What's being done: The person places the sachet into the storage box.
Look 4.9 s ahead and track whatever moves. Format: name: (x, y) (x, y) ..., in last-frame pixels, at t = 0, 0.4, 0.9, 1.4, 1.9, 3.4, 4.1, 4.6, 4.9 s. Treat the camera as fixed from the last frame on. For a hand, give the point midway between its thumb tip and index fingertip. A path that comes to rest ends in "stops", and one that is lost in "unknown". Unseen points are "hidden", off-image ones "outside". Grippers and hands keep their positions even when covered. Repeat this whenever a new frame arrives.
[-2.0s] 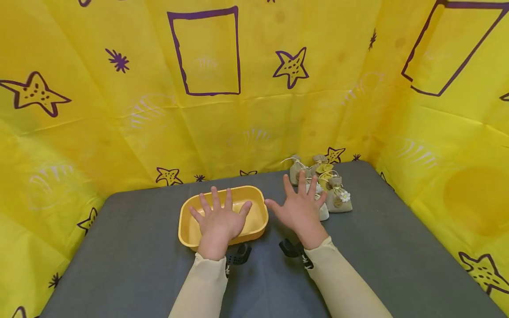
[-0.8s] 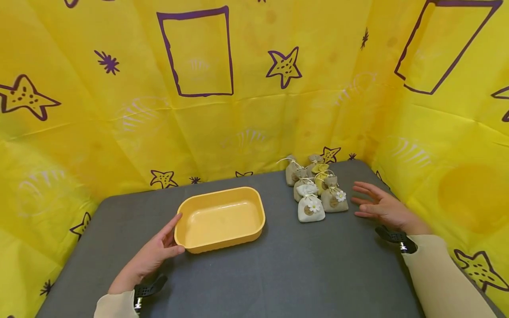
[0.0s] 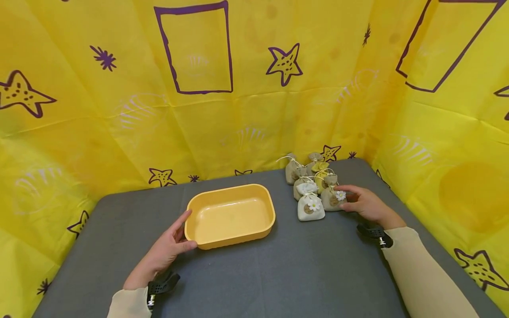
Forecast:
brown burlap sachet with white flower: (333, 197) (340, 197) (344, 168) (261, 176) (215, 204) (204, 210) stops
right hand: (336, 198) (345, 197) (348, 171) (267, 178) (217, 206) (201, 208) (244, 204) (324, 207) (350, 204)

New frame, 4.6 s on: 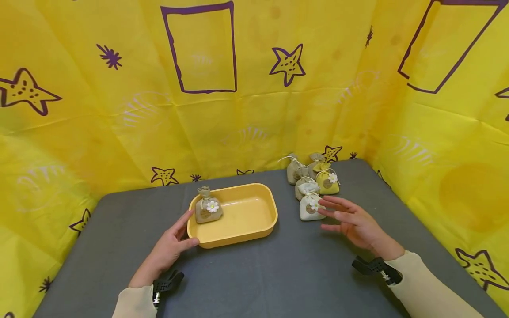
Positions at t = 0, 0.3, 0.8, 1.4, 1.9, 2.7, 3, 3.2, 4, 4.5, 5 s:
white sachet with flower: (312, 205) (312, 205) (312, 205) (312, 205) (311, 205) (310, 207) (311, 209) (312, 209) (317, 200) (320, 198) (318, 195)
right hand: (326, 206) (352, 203) (335, 201) (321, 203) (315, 207) (313, 211) (314, 213) (314, 212) (322, 203) (325, 202) (323, 199)

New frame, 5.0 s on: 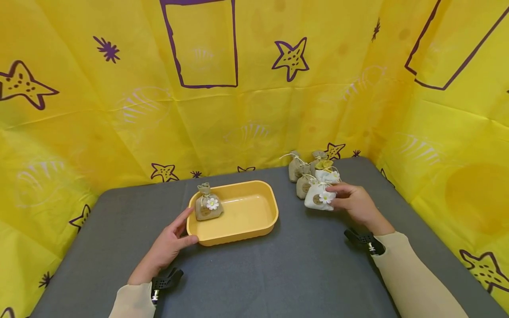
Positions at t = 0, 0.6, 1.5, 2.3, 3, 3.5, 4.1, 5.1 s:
white sachet with flower: (320, 194) (288, 193) (221, 217) (210, 222) stops
yellow sachet with white flower: (325, 165) (325, 165) (325, 165) (325, 165) (325, 165) (325, 165) (325, 165) (328, 180)
right hand: (325, 198) (293, 196) (223, 219) (213, 224) (212, 222) (283, 204) (356, 197) (332, 177)

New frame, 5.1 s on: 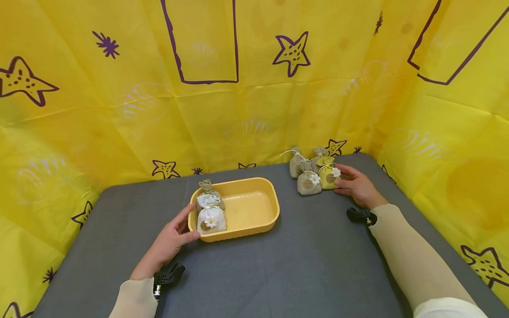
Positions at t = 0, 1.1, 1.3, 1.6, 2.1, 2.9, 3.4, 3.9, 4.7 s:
yellow sachet with white flower: (329, 176) (332, 181) (335, 185) (341, 191) (353, 196) (291, 192) (244, 192) (235, 198) (232, 198)
right hand: (334, 174) (332, 182) (335, 186) (343, 193) (354, 199) (293, 193) (244, 194) (235, 199) (233, 200)

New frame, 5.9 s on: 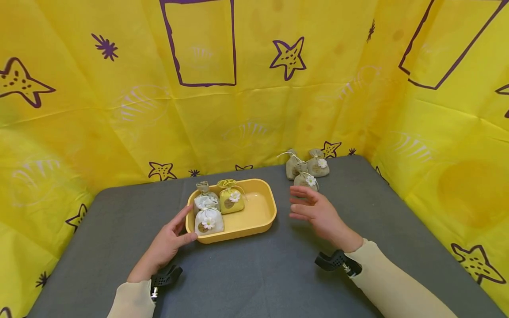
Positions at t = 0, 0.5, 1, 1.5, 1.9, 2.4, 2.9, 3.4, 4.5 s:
right hand: (289, 198) (331, 201) (329, 188) (317, 181) (310, 182) (307, 184) (306, 187) stops

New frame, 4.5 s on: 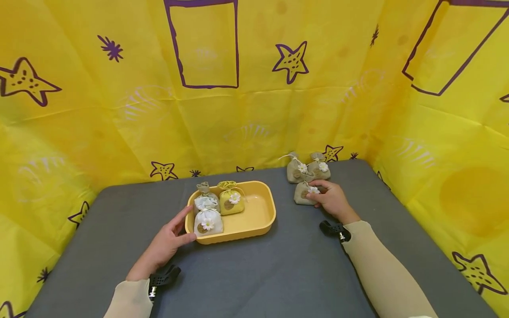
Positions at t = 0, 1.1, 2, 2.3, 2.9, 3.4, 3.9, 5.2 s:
brown burlap sachet with white flower: (305, 192) (309, 184) (259, 194) (241, 204) (230, 215) stops
right hand: (305, 191) (310, 184) (260, 196) (241, 205) (231, 215) (233, 217) (236, 210) (335, 173)

